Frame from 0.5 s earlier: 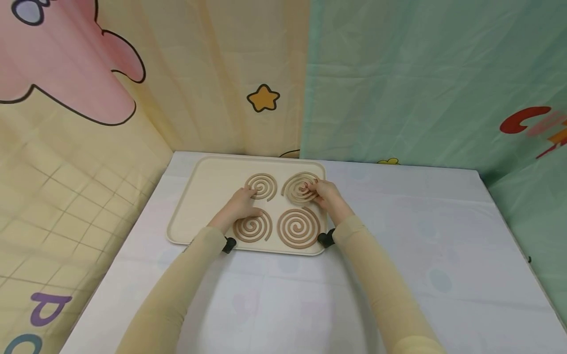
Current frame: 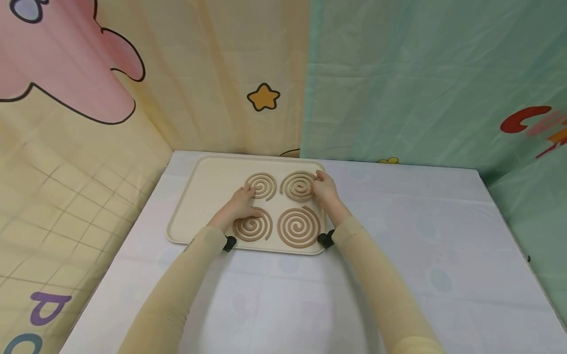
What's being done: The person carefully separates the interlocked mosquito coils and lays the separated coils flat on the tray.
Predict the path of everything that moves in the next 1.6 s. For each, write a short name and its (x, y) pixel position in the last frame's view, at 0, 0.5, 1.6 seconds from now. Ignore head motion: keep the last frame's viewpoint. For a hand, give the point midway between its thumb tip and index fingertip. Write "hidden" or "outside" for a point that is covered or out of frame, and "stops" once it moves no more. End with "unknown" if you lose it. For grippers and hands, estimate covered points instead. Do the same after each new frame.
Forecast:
right hand: (315, 178) (301, 200) (302, 194)

